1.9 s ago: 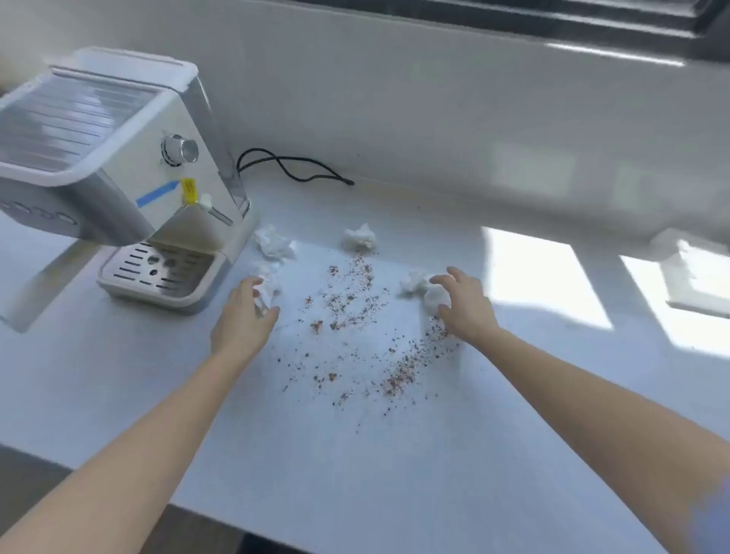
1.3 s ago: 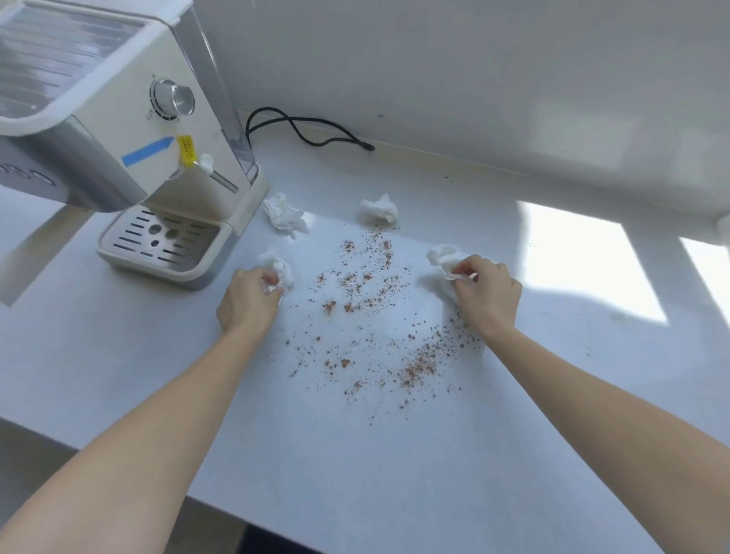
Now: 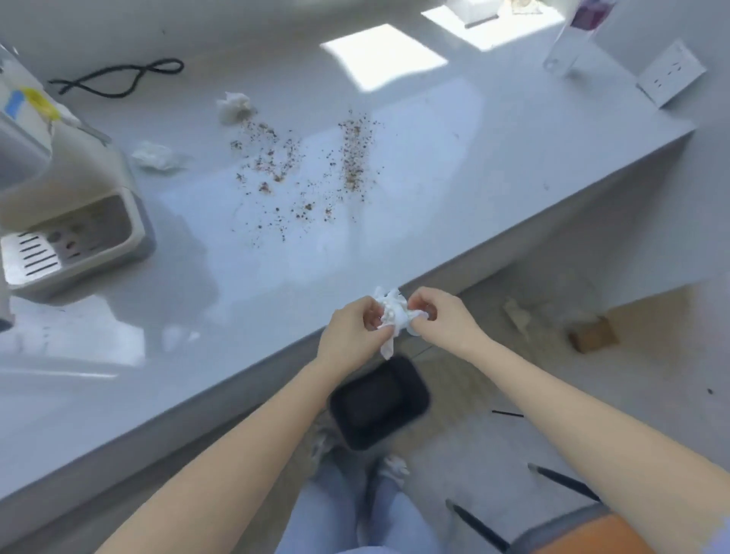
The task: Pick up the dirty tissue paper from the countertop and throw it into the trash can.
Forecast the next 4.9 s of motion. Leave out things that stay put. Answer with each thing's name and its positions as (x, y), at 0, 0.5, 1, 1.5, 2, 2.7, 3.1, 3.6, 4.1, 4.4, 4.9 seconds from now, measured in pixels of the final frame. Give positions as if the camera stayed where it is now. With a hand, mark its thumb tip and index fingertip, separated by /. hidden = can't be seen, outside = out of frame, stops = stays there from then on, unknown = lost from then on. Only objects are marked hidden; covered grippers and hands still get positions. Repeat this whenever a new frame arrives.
crumpled white tissue: (387, 318) (372, 416) (364, 388) (364, 388) (364, 388) (364, 388) (364, 388) (364, 388) hidden hidden hidden
crumpled white tissue: (404, 313) (406, 398) (383, 383) (383, 383) (383, 383) (383, 383) (383, 383) (383, 383) hidden hidden hidden
crumpled white tissue: (157, 157) (157, 157) (157, 157) (157, 157) (157, 157) (161, 152) (174, 153) (280, 179) (378, 353) (381, 394) (373, 408)
crumpled white tissue: (234, 107) (234, 107) (234, 107) (234, 107) (234, 107) (231, 109) (232, 121) (307, 167) (401, 342) (407, 383) (386, 390)
left hand: (391, 328)/(387, 322) (371, 422)/(367, 417) (386, 399)/(374, 387) (377, 308)/(374, 286) (194, 176)/(189, 162) (184, 170)/(165, 148) (175, 158)/(182, 153) (277, 190)/(287, 182) (373, 358)/(381, 354) (373, 401)/(382, 388) (372, 369)/(371, 329)
right hand: (414, 321)/(410, 315) (422, 404)/(412, 398) (411, 388)/(402, 379) (377, 308)/(368, 306) (295, 175)/(285, 170) (241, 110)/(228, 104) (237, 103)/(226, 109) (319, 163)/(307, 157) (413, 339)/(404, 340) (417, 386)/(405, 378) (401, 363)/(386, 355)

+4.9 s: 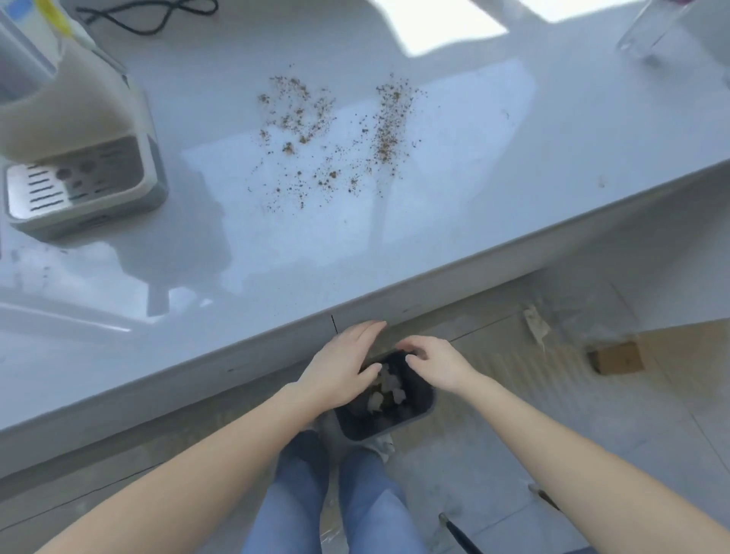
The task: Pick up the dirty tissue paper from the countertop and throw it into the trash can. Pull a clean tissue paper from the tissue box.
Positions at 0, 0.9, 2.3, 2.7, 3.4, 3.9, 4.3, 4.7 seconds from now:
left hand: (380, 359)/(384, 316) outside outside outside outside outside outside outside
right hand: (411, 358)/(396, 347) outside outside outside outside outside outside outside

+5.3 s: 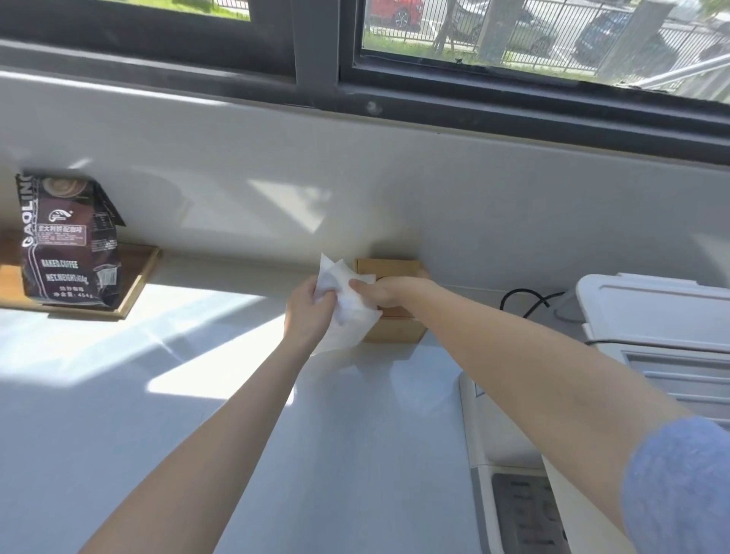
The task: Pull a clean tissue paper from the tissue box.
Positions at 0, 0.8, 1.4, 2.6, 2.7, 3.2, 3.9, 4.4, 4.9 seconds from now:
clean white tissue sheet: (344, 305) (347, 303) (348, 298) (322, 278) (304, 282) (324, 303) outside outside outside
clean white tissue sheet: hidden hidden (390, 285) (390, 247) (383, 255) (363, 295) outside outside outside
left hand: (330, 297)/(341, 292) (333, 293)/(344, 286) (329, 288)/(337, 287) (298, 284)/(308, 279) (282, 286)/(290, 287) (353, 288)/(367, 285) outside outside unknown
right hand: (350, 282)/(371, 295) (343, 269)/(369, 281) (375, 258)/(380, 266) (415, 248)/(409, 239) (415, 256)/(408, 247) (388, 302)/(359, 281) outside unknown

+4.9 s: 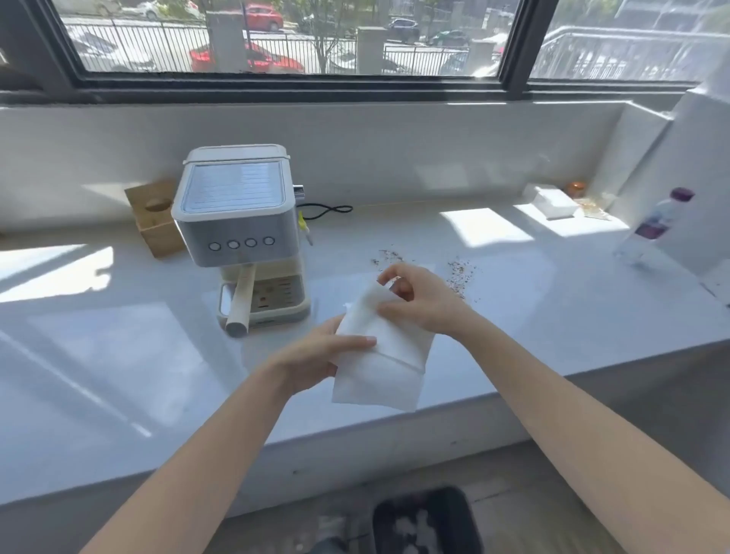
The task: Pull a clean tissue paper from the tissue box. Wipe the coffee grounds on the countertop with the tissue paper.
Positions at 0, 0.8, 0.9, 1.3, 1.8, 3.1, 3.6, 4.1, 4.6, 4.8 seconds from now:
clean white tissue sheet: (376, 368) (374, 305) (369, 309) (381, 306) (390, 299) (355, 287) (368, 285) (413, 322) (344, 280) (360, 263)
brown coffee grounds: (439, 272) (439, 272) (439, 272) (439, 272) (439, 272) (439, 272) (439, 272) (425, 287) stops
left hand: (377, 341)/(386, 326) (364, 297)/(376, 295) (356, 274)/(379, 287) (370, 292)/(382, 290) (384, 299)/(394, 294) (350, 288)/(351, 295) (362, 282)/(358, 287) (406, 322)/(405, 325) (337, 268)/(334, 274) (356, 254)/(354, 259)
right hand: (382, 306)/(381, 297) (384, 242)/(383, 238) (368, 286)/(365, 285) (393, 273)/(397, 279) (404, 285)/(398, 277) (537, 362)/(562, 362) (501, 332)/(520, 322) (494, 331)/(515, 321) stops

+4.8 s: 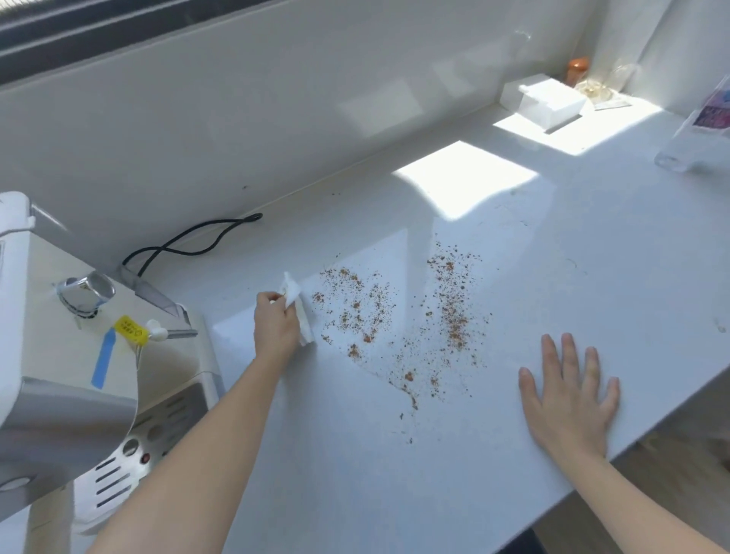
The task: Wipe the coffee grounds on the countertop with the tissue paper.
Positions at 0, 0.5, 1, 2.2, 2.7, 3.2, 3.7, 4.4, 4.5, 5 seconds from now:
clean white tissue sheet: (297, 307) (403, 367) (309, 331) (382, 400) (397, 375) (267, 430) (403, 423) (301, 385) (269, 376) (285, 376)
brown coffee grounds: (405, 320) (419, 322) (418, 327) (417, 331) (418, 325) (423, 327) stops
left hand: (285, 299)/(285, 303) (393, 373)/(399, 364) (298, 332)/(301, 333) (363, 416)/(371, 399) (389, 381)/(386, 378) (259, 452)/(260, 442) (388, 442)/(396, 439) (290, 398)/(289, 386) (259, 388)/(253, 379) (272, 399)/(279, 382)

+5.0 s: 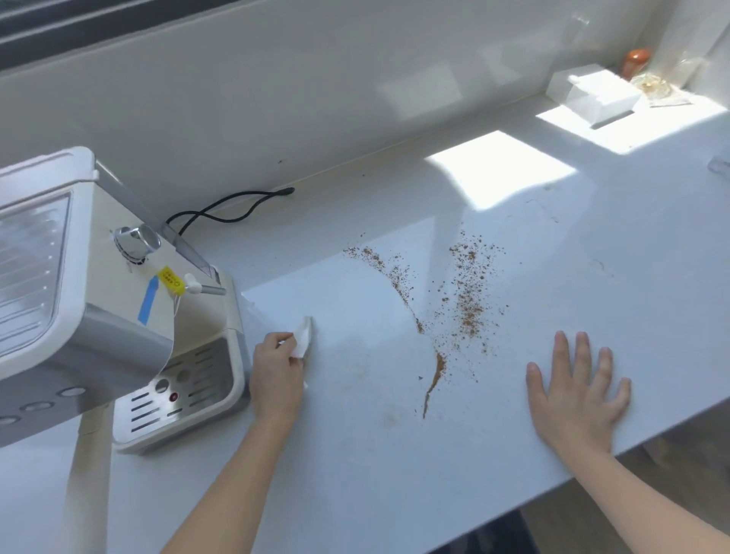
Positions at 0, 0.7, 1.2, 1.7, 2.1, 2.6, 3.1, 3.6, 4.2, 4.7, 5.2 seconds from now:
clean white tissue sheet: (302, 340) (405, 397) (339, 372) (336, 384) (322, 274) (409, 267) (430, 358) (356, 329) (379, 395) (426, 379) (313, 312)
brown coffee grounds: (440, 314) (440, 314) (440, 314) (440, 314) (440, 314) (450, 317) (458, 328) (457, 329) (457, 329) (459, 331) (458, 338)
left hand: (288, 360)/(296, 346) (381, 432)/(396, 421) (321, 393)/(332, 381) (325, 392)/(334, 384) (312, 276)/(315, 276) (383, 276)/(397, 274) (406, 369)/(416, 377) (342, 345)/(352, 337) (346, 418)/(373, 399) (401, 407)/(418, 395) (302, 315)/(301, 308)

